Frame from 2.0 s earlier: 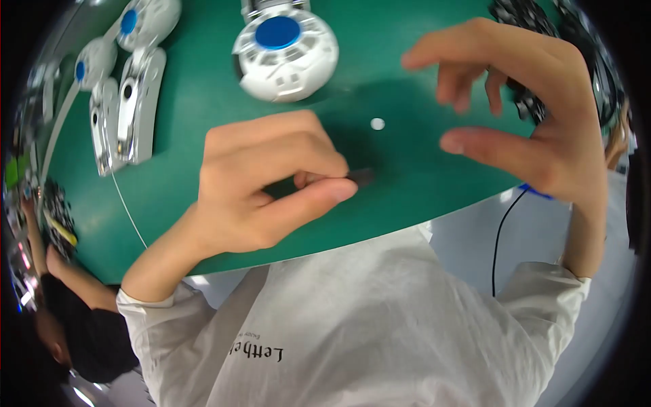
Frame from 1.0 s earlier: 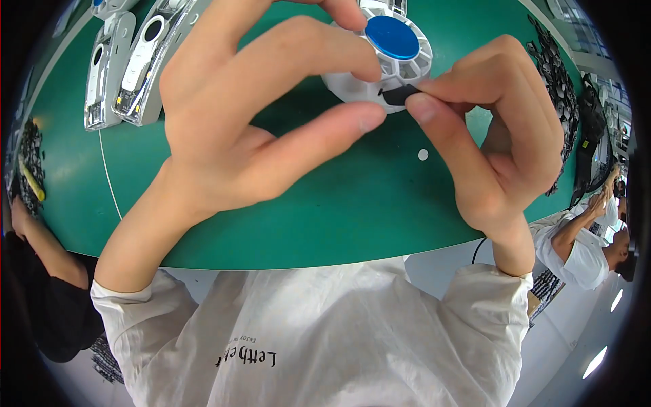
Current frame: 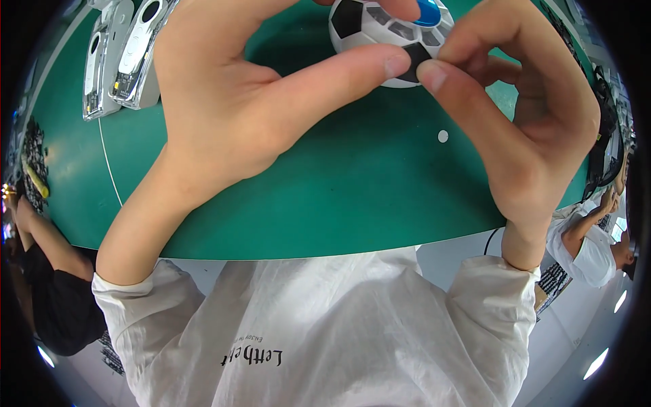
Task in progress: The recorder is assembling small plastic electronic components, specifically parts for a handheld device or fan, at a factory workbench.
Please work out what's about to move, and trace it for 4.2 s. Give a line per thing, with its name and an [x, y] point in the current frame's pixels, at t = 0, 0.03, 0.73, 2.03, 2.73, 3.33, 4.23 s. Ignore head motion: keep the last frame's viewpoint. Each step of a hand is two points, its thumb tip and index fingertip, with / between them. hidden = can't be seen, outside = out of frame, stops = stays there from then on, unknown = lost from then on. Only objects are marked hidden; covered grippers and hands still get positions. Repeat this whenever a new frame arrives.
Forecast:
white handheld fan with blue cap: [392, 25] [392, 25] [389, 32] [427, 39] [463, 59] [467, 71] [476, 75]
black pentagon plastic piece: [414, 61] [414, 60] [419, 54] hidden hidden [430, 64] [425, 53]
black pentagon plastic piece: hidden hidden hidden [511, 145] [529, 112] [478, 113] hidden
left hand: [370, 57]/[379, 15] [368, 55]/[377, 13] [362, 64]/outside outside [400, 38]/[457, 6] [428, 35]/[466, 18] [456, 160]/[508, 109]
right hand: [381, 94]/[382, 28] [383, 91]/[382, 25] [365, 47]/outside [512, 150]/[530, 160] [507, 132]/[539, 101] [494, 141]/[500, 115] [444, 125]/[485, 43]

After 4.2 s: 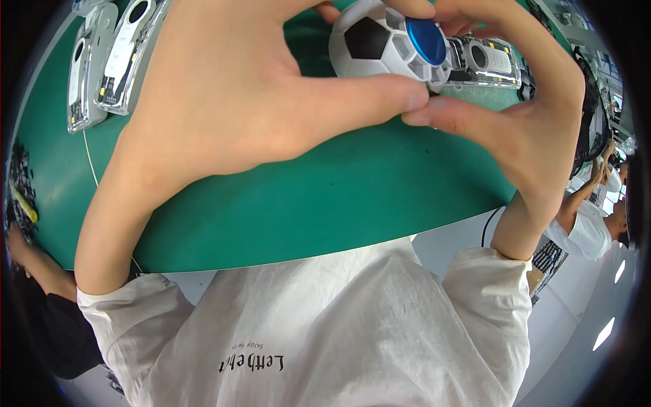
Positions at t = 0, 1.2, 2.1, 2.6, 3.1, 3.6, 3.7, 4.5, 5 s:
white handheld fan with blue cap: [427, 56] [482, 59] [425, 89] [383, 42] [394, 60] [396, 78] [417, 84] [436, 69] [441, 93]
black pentagon plastic piece: [366, 40] [419, 35] [370, 86] hidden hidden hidden hidden hidden hidden
black pentagon plastic piece: hidden [468, 94] [395, 124] [313, 38] [325, 62] [334, 81] [360, 82] [390, 47] hidden
black pentagon plastic piece: hidden hidden hidden hidden hidden hidden [523, 84] [435, 87] [423, 92]
left hand: [405, 138]/[456, 81] [376, 86]/[431, 25] [346, 113]/[400, 44] [293, 48]/outside [305, 67]/[368, 12] [316, 84]/[376, 34] [316, 85]/[373, 35] [334, 65]/outside [327, 70]/outside
right hand: [397, 108]/[430, 22] [469, 110]/[500, 95] [427, 125]/[427, 66] [526, 72]/[528, 66] [523, 80]/[523, 69] [519, 92]/[519, 80] [525, 89]/[527, 80] [456, 98]/[467, 90] [416, 91]/[441, 11]

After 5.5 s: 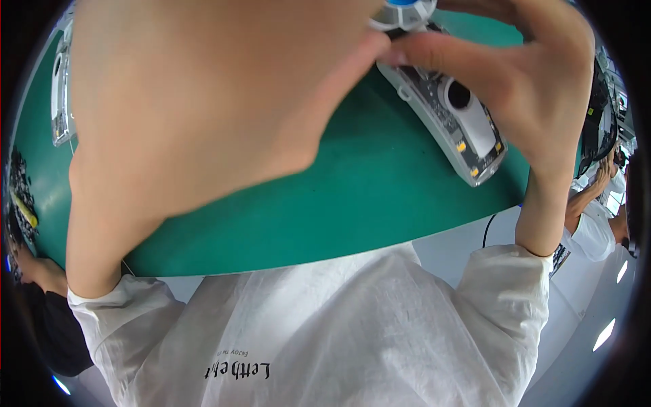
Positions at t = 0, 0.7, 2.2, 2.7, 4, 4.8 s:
white handheld fan with blue cap: [422, 81] [395, 11] [425, 8] [424, 16] hidden outside
black pentagon plastic piece: [375, 15] outside outside outside hidden hidden
left hand: [166, 108]/[166, 37] [286, 28]/outside [345, 20]/outside [373, 35]/outside [246, 70]/[266, 22] unknown
right hand: [386, 52]/outside outside [332, 36]/outside [367, 39]/outside unknown

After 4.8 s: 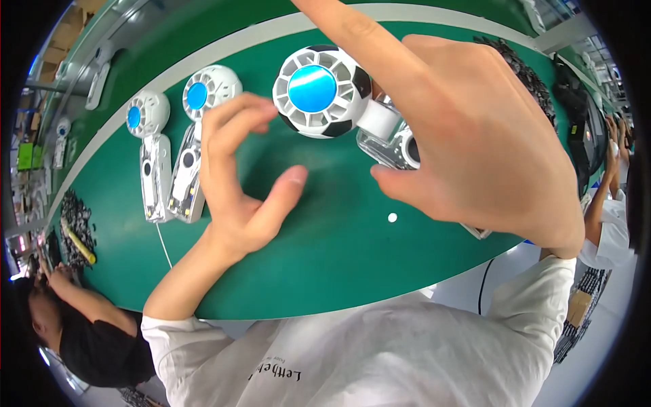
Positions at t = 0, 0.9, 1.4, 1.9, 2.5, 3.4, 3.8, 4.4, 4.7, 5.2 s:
white handheld fan with blue cap: [368, 114] [376, 75] [316, 114] outside hidden hidden hidden hidden hidden hidden
white handheld fan with blue cap: [195, 142] [195, 142] [195, 142] [195, 142] [242, 117] [273, 110] stops
white handheld fan with blue cap: hidden hidden hidden hidden hidden [247, 54] [377, 125] [385, 98] [378, 91] [380, 101]
black pentagon plastic piece: hidden hidden hidden hidden hidden [411, 97] [406, 128] [394, 129] [394, 129] [392, 157]
left hand: [304, 173]/[283, 114] [317, 163]/[332, 112] [292, 139]/[299, 106] [187, 150]/[186, 131] [249, 131]/[241, 73] [243, 55]/[243, 22] [346, 163]/[356, 128] [353, 149]/[360, 121] [348, 146]/[350, 110] [352, 152]/[349, 107]
right hand: [375, 161]/[347, 16] [372, 125]/outside [384, 142]/[315, 32] outside [411, 49]/[396, 27] [422, 94]/[411, 87] [418, 129]/[416, 109] [411, 118]/[406, 103] [409, 126]/[405, 107] [404, 163]/[399, 159]

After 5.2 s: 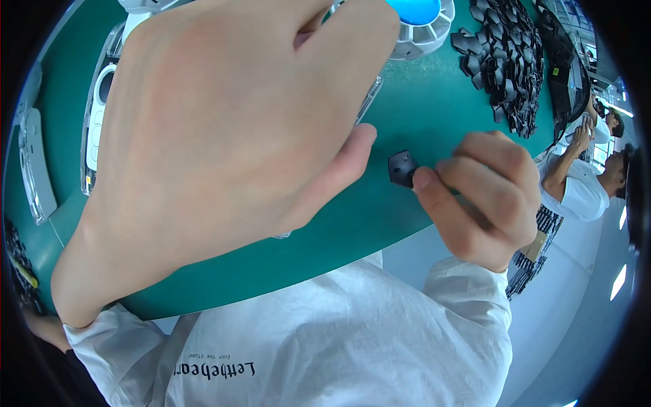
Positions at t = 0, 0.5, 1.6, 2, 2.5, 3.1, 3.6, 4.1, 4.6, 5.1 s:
white handheld fan with blue cap: [407, 36] [423, 42] [305, 81] [339, 74] [289, 39] [252, 11] [337, 33] [376, 88] [382, 77] [378, 58]
black pentagon plastic piece: [403, 168] [419, 87] [396, 38] [373, 80] [331, 27] [283, 6] [338, 49] [345, 99] [343, 85] hidden
black pentagon plastic piece: hidden hidden hidden hidden hidden [474, 180] [399, 72] [417, 121] [398, 101] [374, 108]
left hand: [313, 139]/[321, 33] [375, 130]/[378, 3] [351, 30]/outside [402, 95]/outside [273, 79]/outside [236, 75]/outside [291, 80]/outside [335, 123]/outside [369, 126]/outside [395, 117]/outside
right hand: [413, 168]/[418, 177] [446, 97]/[448, 81] [352, 55]/outside [502, 50]/[506, 9] [489, 45]/[496, 35] [472, 169]/[489, 201] [435, 85]/[434, 64] [452, 118]/[455, 70] [425, 85]/[436, 48] [400, 111]/[411, 16]

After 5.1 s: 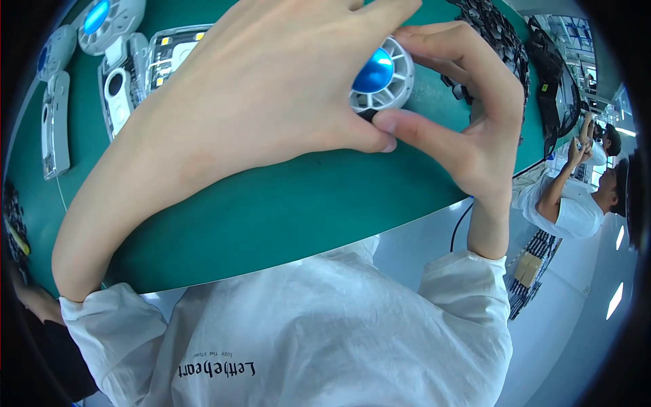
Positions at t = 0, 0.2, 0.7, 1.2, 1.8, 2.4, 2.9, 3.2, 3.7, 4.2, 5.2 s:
white handheld fan with blue cap: [371, 76] [359, 83] [333, 104] [343, 116] [331, 120] [352, 119] [347, 115] [351, 118] [341, 126] [330, 149] [280, 94]
black pentagon plastic piece: [368, 115] [357, 128] [331, 141] [310, 152] [298, 137] [319, 135] [311, 134] hidden hidden hidden hidden
black pentagon plastic piece: hidden hidden hidden [435, 68] [410, 199] [362, 158] [364, 149] [360, 150] [344, 164] [332, 180] [279, 168]
left hand: [384, 120]/[377, 2] [370, 134]/[381, 21] [316, 140]/[363, 43] [303, 174]/[371, 77] [227, 145]/[248, 56] [270, 139]/[299, 46] [253, 169]/[277, 74] [282, 179]/[321, 79] [331, 174]/[383, 84] [316, 192]/[338, 109] [280, 173]/[281, 95]
right hand: [388, 117]/[396, 44] [377, 134]/[385, 48] [449, 106]/[473, 50] [440, 83]/[449, 63] [413, 187]/[419, 198] [379, 169]/[382, 158] [367, 162]/[386, 145] [362, 164]/[392, 134] [361, 139]/[378, 108] [386, 174]/[398, 135] [409, 49]/[409, 34]

